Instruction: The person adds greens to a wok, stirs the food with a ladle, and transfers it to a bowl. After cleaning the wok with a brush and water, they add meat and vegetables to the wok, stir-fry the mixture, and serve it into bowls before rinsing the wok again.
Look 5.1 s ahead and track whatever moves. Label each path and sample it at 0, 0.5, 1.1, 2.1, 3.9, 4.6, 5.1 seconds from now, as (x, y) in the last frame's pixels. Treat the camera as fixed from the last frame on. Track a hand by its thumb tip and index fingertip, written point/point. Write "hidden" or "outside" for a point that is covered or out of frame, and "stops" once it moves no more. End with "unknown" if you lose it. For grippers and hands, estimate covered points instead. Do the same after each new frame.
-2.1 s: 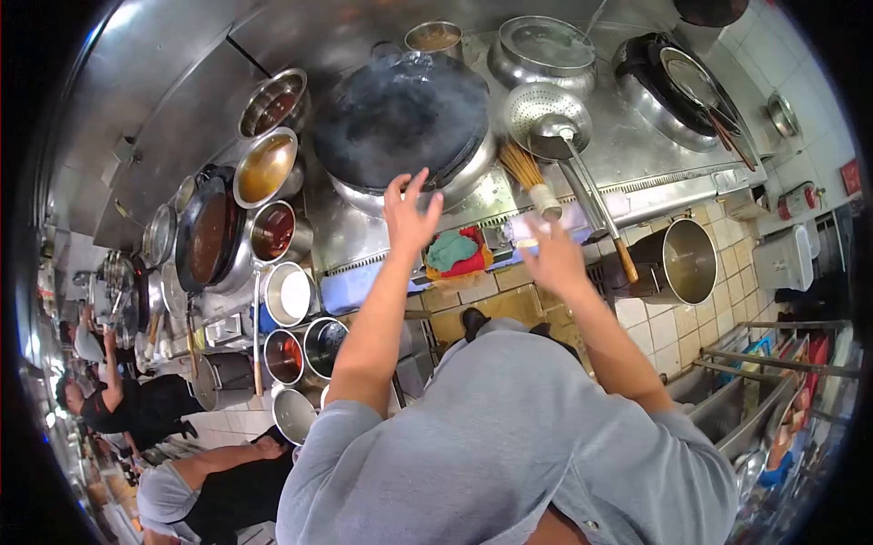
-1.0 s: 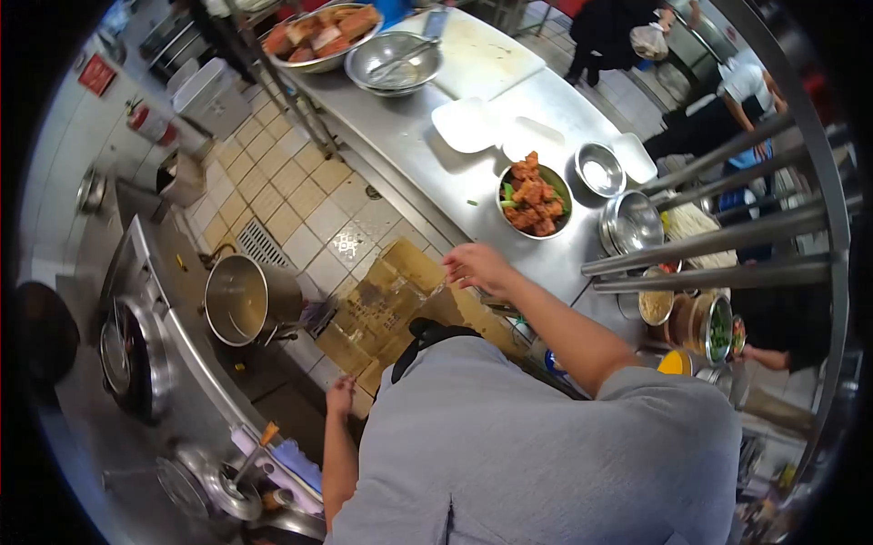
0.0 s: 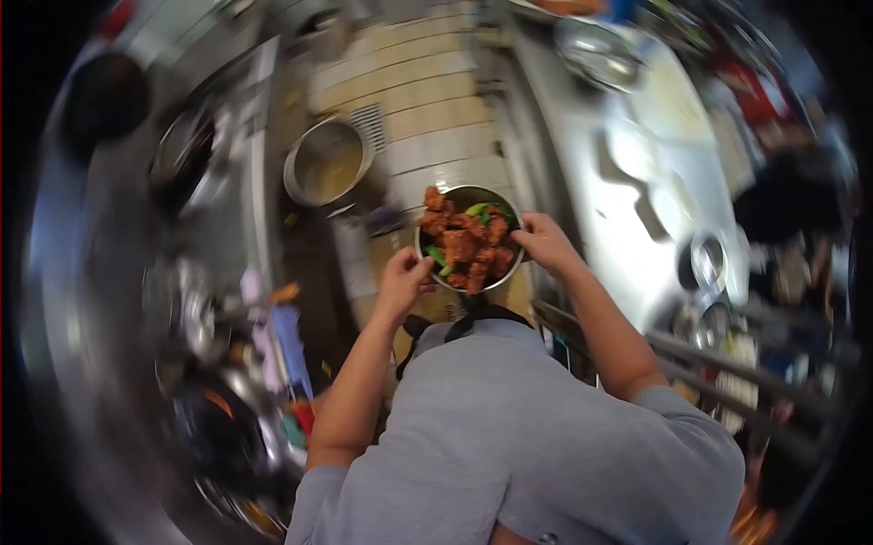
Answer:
steel mixing bowl: (469, 240) (294, 428) (326, 494) (281, 514) (434, 524) (644, 318) hidden
long steel ladle with wooden grip: (212, 324) (214, 325) (163, 439) (190, 415) (284, 524) (389, 538) (310, 544)
fried meat pieces with greens: (465, 241) (301, 421) (332, 483) (289, 506) (222, 443) stops
left hand: (429, 259)/(426, 265) (315, 451)/(314, 446) (353, 500)/(350, 499) (307, 524)/(307, 522) (451, 511)/(452, 509) (600, 338)/(585, 333) (387, 453)/(383, 457)
right hand: (513, 235)/(506, 232) (290, 295)/(281, 276) (226, 436)/(216, 430) (242, 423)/(231, 411) (244, 468)/(245, 471) (337, 511)/(342, 512) (256, 496)/(269, 505)

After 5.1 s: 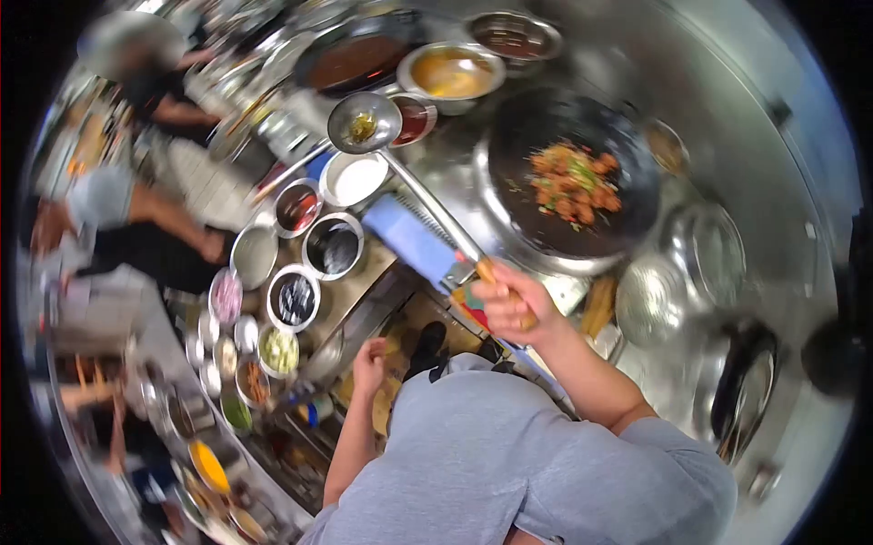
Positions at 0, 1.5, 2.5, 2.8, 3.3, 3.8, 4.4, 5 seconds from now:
long steel ladle with wooden grip: (364, 124) (541, 191) (581, 205) (634, 178) (566, 195) (565, 181) (571, 172) (538, 211)
black wok with loop handles: (573, 174) (558, 197) (565, 176) (566, 183) (573, 189) (577, 175) (557, 205) (565, 200)
green cloth: (473, 296) (473, 296) (473, 296) (502, 312) (511, 241) (520, 224) (488, 285) (505, 262)
fried meat pieces with greens: (574, 184) (584, 168) (561, 169) (570, 180) (568, 202) (591, 190) (591, 165) (546, 193)
left hand: (381, 353)/(382, 343) (530, 300)/(521, 293) (540, 277)/(540, 264) (486, 320)/(504, 289) (515, 206)/(523, 234) (534, 226)/(535, 229) (509, 282)/(509, 283) (524, 261)/(526, 268)
right hand: (494, 273)/(463, 262) (564, 388)/(585, 350) (524, 375)/(548, 362) (602, 285)/(605, 280) (582, 336)/(597, 309) (561, 348)/(584, 320) (571, 339)/(594, 309) (570, 388)/(587, 349)

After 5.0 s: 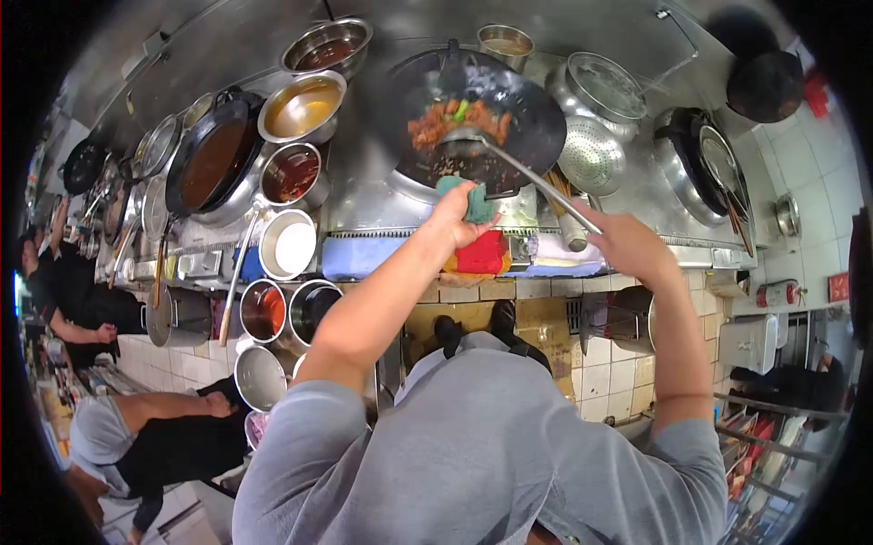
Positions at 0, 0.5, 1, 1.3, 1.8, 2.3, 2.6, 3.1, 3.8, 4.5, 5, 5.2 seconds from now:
long steel ladle with wooden grip: (464, 139) (520, 136) (475, 142) (479, 146) (491, 125) (605, 186) (726, 378) outside outside (658, 422) (662, 432) (664, 440)
black wok with loop handles: (472, 123) (469, 133) (483, 136) (480, 136) (479, 134) (522, 177) (643, 330) (654, 453) (656, 445) (642, 436) (641, 447) (638, 447)
green cloth: (468, 199) (480, 229) (472, 219) (465, 228) (465, 232) (472, 286) (548, 390) (614, 441) (620, 419) (605, 416) stops
fried meat pieces with greens: (457, 124) (461, 88) (494, 134) (489, 129) (493, 122) (572, 177) (692, 358) (656, 468) (656, 458) (656, 425) (657, 440) (661, 444)
left hand: (479, 191)/(484, 195) (493, 224)/(488, 220) (483, 205)/(487, 211) (485, 224)/(486, 228) (475, 222)/(473, 224) (479, 273)/(475, 277) (547, 379)/(544, 386) (608, 430)/(600, 436) (613, 424)/(607, 422) (600, 423)/(597, 419) stops
right hand: (597, 241)/(582, 205) (570, 255)/(568, 228) (542, 224)/(537, 228) (529, 287)/(521, 263) (537, 286)/(526, 272) (611, 386)/(597, 359) (631, 512)/(630, 481) outside outside (581, 478)/(585, 466) (577, 503)/(583, 488) (577, 512)/(582, 495)

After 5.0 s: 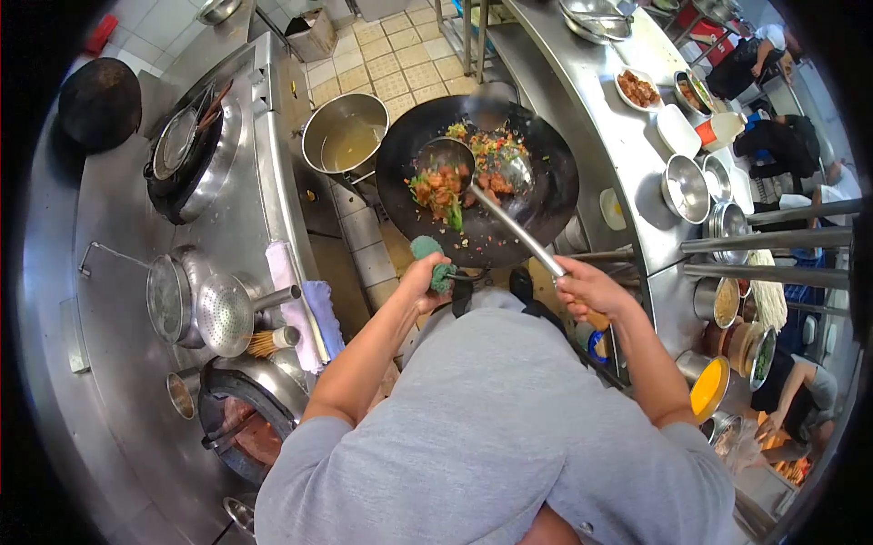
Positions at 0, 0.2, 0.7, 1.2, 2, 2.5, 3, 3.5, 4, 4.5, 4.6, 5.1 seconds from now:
long steel ladle with wooden grip: (445, 166) (454, 162) (676, 98) (738, 141) (728, 139) (581, 102) (451, 194) (560, 173) (743, 127) (725, 145) (726, 145) (722, 137)
black wok with loop handles: (477, 181) (477, 187) (476, 168) (471, 195) (477, 194) (479, 188) (484, 212) (503, 210) (475, 202) (471, 206) (472, 206) (484, 202)
green cloth: (432, 262) (432, 265) (437, 253) (430, 277) (435, 268) (440, 256) (452, 261) (439, 275) (427, 271) (430, 277) (430, 276) (444, 267)
fried meat pieces with greens: (452, 185) (453, 181) (462, 168) (465, 195) (472, 196) (468, 185) (461, 206) (500, 215) (479, 208) (476, 212) (477, 214) (487, 211)
left hand: (447, 258)/(446, 263) (448, 259)/(447, 266) (450, 246)/(450, 254) (442, 269)/(445, 275) (447, 258)/(451, 266) (454, 250)/(455, 258) (465, 258)/(463, 263) (450, 264)/(451, 279) (441, 262)/(440, 269) (442, 267)/(443, 276) (443, 266)/(444, 275) (456, 258)/(457, 265)
right hand: (562, 283)/(546, 261) (578, 279)/(555, 265) (713, 299)/(703, 266) (750, 267)/(748, 257) (705, 236)/(710, 222) (628, 275)/(633, 249) (534, 288)/(525, 275) (584, 310)/(573, 287) (717, 274)/(721, 253) (695, 241)/(703, 230) stops

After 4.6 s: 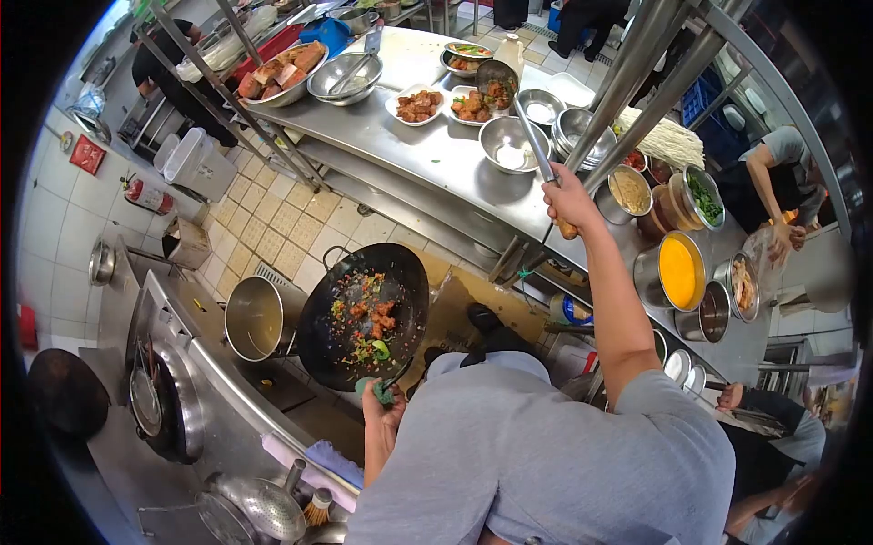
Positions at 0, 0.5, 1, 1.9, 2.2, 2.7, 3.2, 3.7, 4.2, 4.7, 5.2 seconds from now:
long steel ladle with wooden grip: (496, 84) (485, 83) (469, 77) (354, 314) (350, 261) (404, 84) (418, 72) (432, 61) (344, 232) (330, 327) (351, 241)
black wok with loop handles: (363, 317) (366, 310) (358, 310) (366, 311) (364, 302) (360, 305) (367, 310) (367, 305) (345, 306) (368, 316) (359, 293)
green cloth: (375, 391) (378, 378) (371, 373) (376, 375) (371, 379) (367, 383) (374, 383) (376, 381) (361, 374) (375, 367) (359, 384)
fried meat pieces with greens: (371, 320) (375, 312) (369, 306) (368, 319) (361, 279) (356, 300) (361, 302) (363, 296) (345, 293) (345, 327) (355, 253)
left hand: (378, 378)/(384, 382) (380, 365)/(386, 369) (376, 360)/(380, 363) (380, 365)/(384, 368) (377, 367)/(379, 371) (372, 372)/(378, 376) (379, 372)/(382, 376) (380, 369)/(385, 372) (368, 364)/(372, 368) (381, 357)/(382, 361) (364, 375)/(371, 379)
right hand: (544, 188)/(548, 169) (540, 190)/(544, 169) (537, 203)/(538, 180) (461, 343)/(450, 334) (476, 312)/(462, 304) (475, 175)/(476, 154) (480, 158)/(480, 142) (477, 154)/(479, 139) (468, 291)/(461, 267) (434, 350)/(424, 344) (489, 323)/(472, 306)

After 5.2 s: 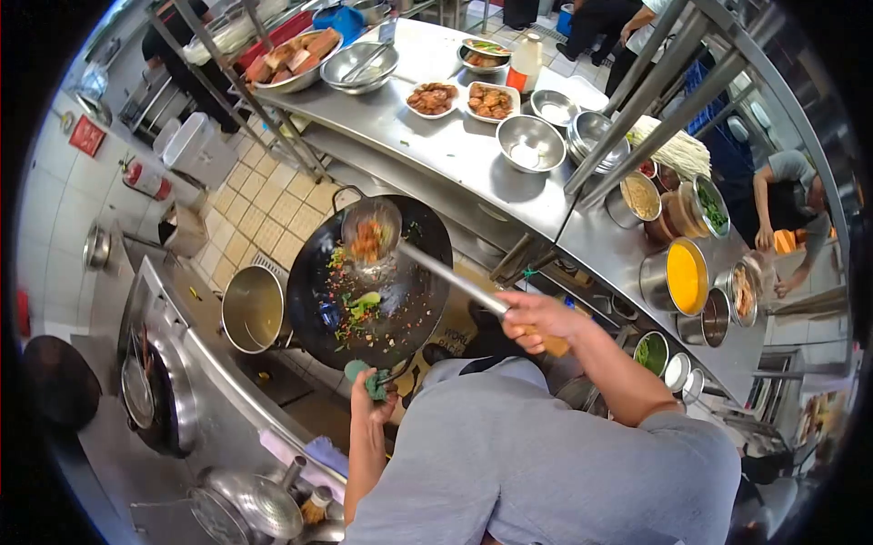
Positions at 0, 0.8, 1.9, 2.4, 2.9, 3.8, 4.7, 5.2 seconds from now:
long steel ladle with wooden grip: (371, 228) (520, 61) (245, 118) (263, 52) (367, 38) (406, 32) (371, 9) outside
black wok with loop handles: (370, 283) (357, 241) (271, 178) (271, 90) (330, 32) (351, 20) outside (349, 1)
green cloth: (367, 377) (365, 330) (317, 258) (292, 178) (332, 105) (326, 88) (322, 67) (325, 69)
fried meat pieces with greens: (366, 243) (489, 101) stops
left hand: (372, 368)/(379, 372) (366, 316)/(377, 319) (321, 245)/(321, 247) (297, 165)/(294, 167) (343, 97)/(340, 100) (338, 82)/(338, 84) (333, 60)/(332, 59) (335, 64)/(333, 64)
right hand: (510, 315)/(491, 299) (576, 173)/(577, 153) (358, 183)/(351, 170) (380, 137)/(377, 119) (463, 138)/(463, 118) (510, 116)/(509, 95) (446, 105)/(449, 80) (404, 84)/(412, 64)

